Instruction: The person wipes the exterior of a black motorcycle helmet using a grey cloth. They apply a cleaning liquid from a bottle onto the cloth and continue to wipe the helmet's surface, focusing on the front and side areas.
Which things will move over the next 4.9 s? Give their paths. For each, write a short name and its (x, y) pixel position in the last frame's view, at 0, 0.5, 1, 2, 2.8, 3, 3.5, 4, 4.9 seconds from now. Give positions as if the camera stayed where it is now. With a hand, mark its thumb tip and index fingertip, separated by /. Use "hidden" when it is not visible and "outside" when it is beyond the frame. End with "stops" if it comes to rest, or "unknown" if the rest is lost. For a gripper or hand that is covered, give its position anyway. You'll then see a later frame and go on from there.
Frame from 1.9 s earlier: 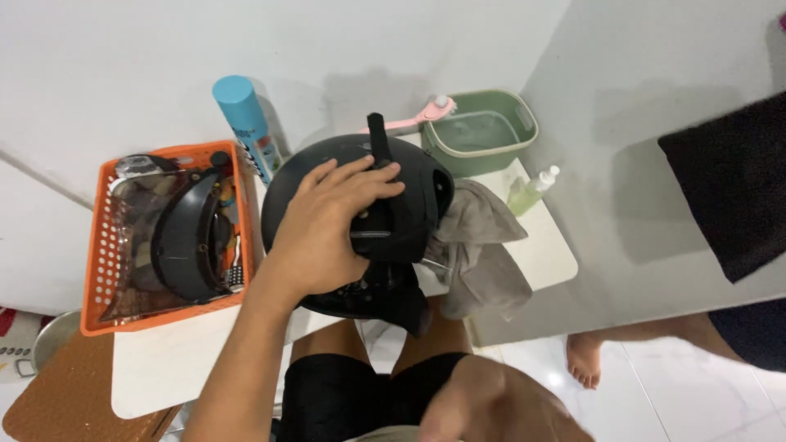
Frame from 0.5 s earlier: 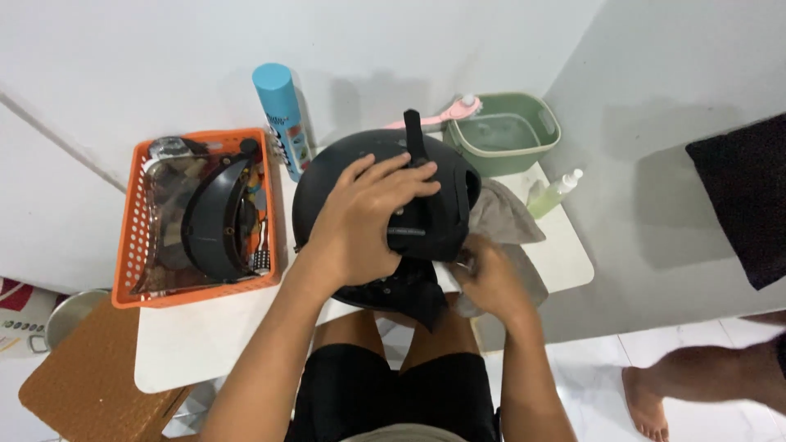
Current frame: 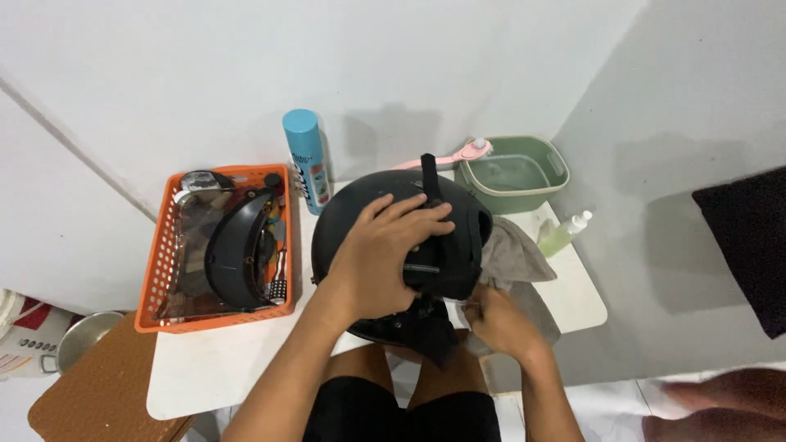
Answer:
right hand: (468, 305)/(466, 305) (474, 325)/(473, 311) (453, 318)/(455, 305) (461, 311)/(466, 302) (478, 307)/(470, 302) (478, 309)/(472, 305) (469, 315)/(472, 302) (476, 312)/(478, 300) (460, 295)/(466, 299)

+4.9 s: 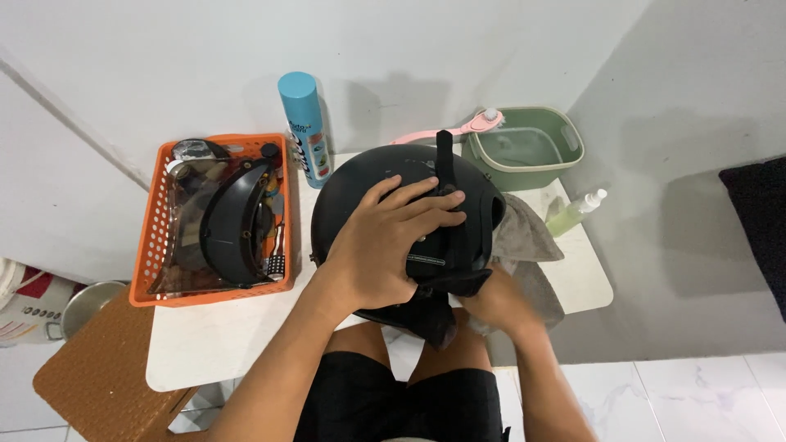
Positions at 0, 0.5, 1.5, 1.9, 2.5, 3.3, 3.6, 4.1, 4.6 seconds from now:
right hand: (463, 275)/(468, 279) (451, 271)/(455, 271) (430, 267)/(431, 262) (440, 265)/(439, 257) (455, 269)/(451, 257) (477, 278)/(475, 268) (474, 287)/(469, 278) (466, 280)/(473, 284) (482, 273)/(478, 266)

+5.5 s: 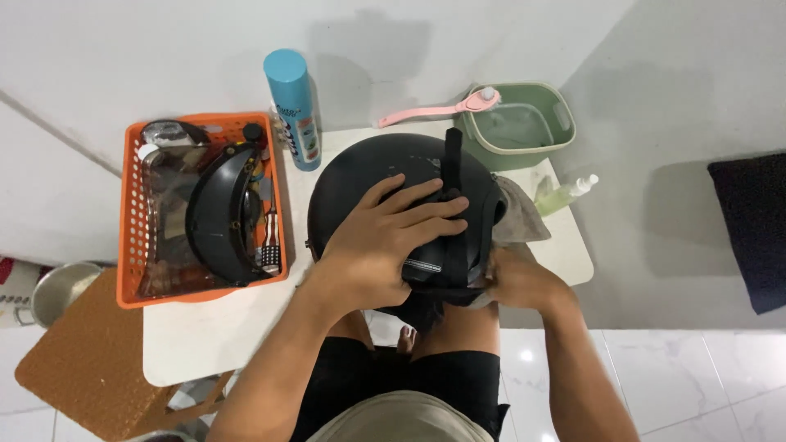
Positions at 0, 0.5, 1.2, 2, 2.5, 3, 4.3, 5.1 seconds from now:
left hand: (403, 272)/(461, 231) (397, 272)/(458, 226) (407, 266)/(461, 224) (413, 255)/(443, 205) (393, 273)/(434, 215) (394, 282)/(438, 221) (398, 267)/(446, 216) (390, 255)/(442, 199)
right hand: (490, 279)/(490, 276) (478, 277)/(474, 270) (456, 277)/(452, 274) (417, 262)/(412, 264) (425, 299)/(423, 306) (434, 321)/(423, 319) (454, 257)/(456, 267) (458, 260)/(452, 246)

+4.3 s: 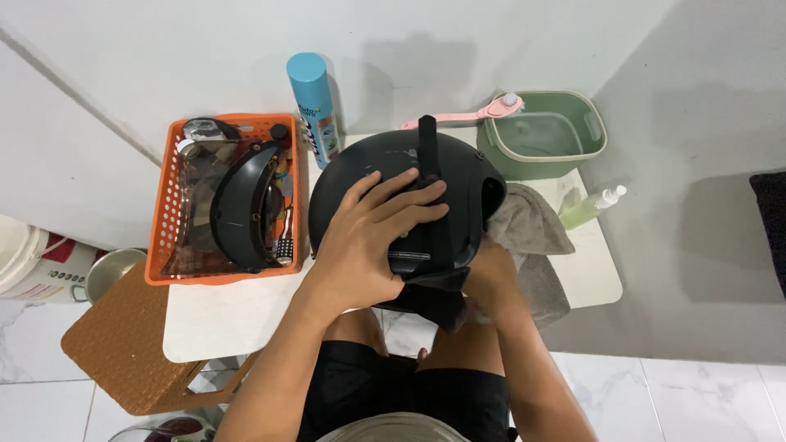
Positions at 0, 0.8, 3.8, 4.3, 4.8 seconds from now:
left hand: (395, 260)/(442, 210) (387, 248)/(440, 193) (416, 250)/(464, 197) stops
right hand: (465, 262)/(466, 272) (471, 266)/(466, 251) (469, 256)/(464, 244) (483, 261)/(477, 250) (475, 273)/(495, 269)

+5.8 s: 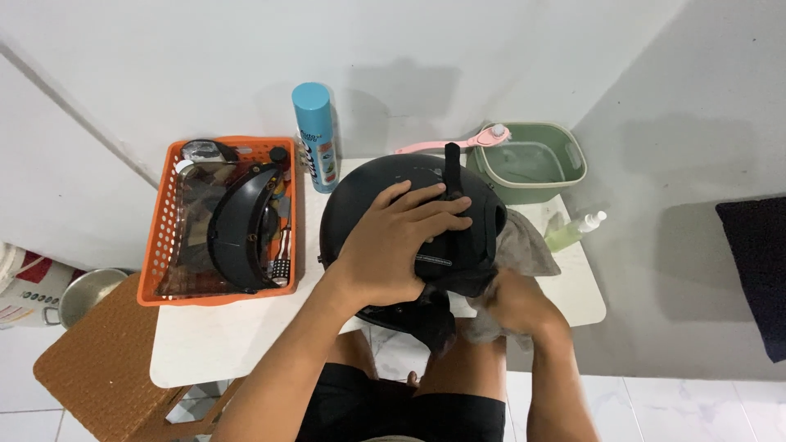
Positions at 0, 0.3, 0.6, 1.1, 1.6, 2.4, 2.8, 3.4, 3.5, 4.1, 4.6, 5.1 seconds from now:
grey cloth: (519, 259) (524, 260) (524, 262) (526, 266) (523, 270) (518, 260) (519, 259) (525, 268) (524, 268) (523, 270) (510, 272) (510, 272)
left hand: (418, 273)/(465, 230) (419, 273)/(467, 232) (418, 276)/(467, 234) (417, 276)/(464, 234) (417, 276)/(466, 233) (418, 276)/(463, 232) (417, 276)/(462, 234) (416, 280)/(465, 236) (415, 280)/(465, 235) (421, 281)/(463, 231) (415, 270)/(456, 215) (424, 271)/(465, 224)
right hand: (479, 306)/(481, 300) (484, 302)/(485, 294) (476, 299)/(478, 291) (457, 291)/(459, 282) (440, 291)/(442, 279) (460, 289)/(460, 274) (472, 291)/(471, 276) (444, 287)/(445, 270) (438, 289)/(438, 271) (438, 290)/(438, 270) (467, 325)/(481, 347) (429, 259)/(450, 280)

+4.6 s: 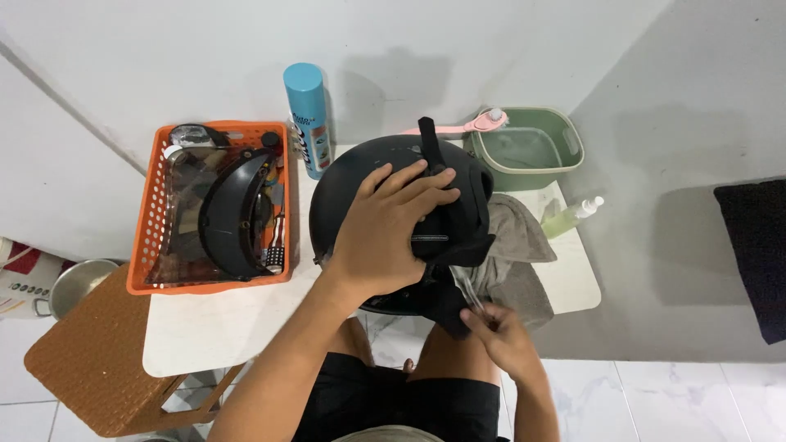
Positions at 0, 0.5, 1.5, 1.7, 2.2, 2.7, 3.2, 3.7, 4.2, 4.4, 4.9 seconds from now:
small clear toothbrush: (468, 292) (474, 292) (486, 292) (495, 298) (501, 294) (480, 293) (456, 288) (466, 297) (469, 297) (456, 291) (473, 306)
left hand: (414, 255)/(455, 198) (422, 256)/(464, 207) (421, 257)/(460, 206) (417, 259)/(459, 207) (420, 260)/(466, 212) (427, 263)/(470, 212) (421, 263)/(466, 214) (424, 266)/(467, 214) (422, 263)/(467, 213) (422, 264)/(467, 215) (425, 268)/(472, 217)
right hand: (465, 311)/(479, 332) (427, 245)/(448, 266) (505, 302)/(495, 301) (511, 309)/(503, 311) (502, 298)/(499, 307) (497, 299)/(502, 308) (455, 311)/(470, 312) (479, 316)/(486, 325) (482, 313)/(495, 324) (454, 309)/(471, 314) (489, 317)/(469, 311)

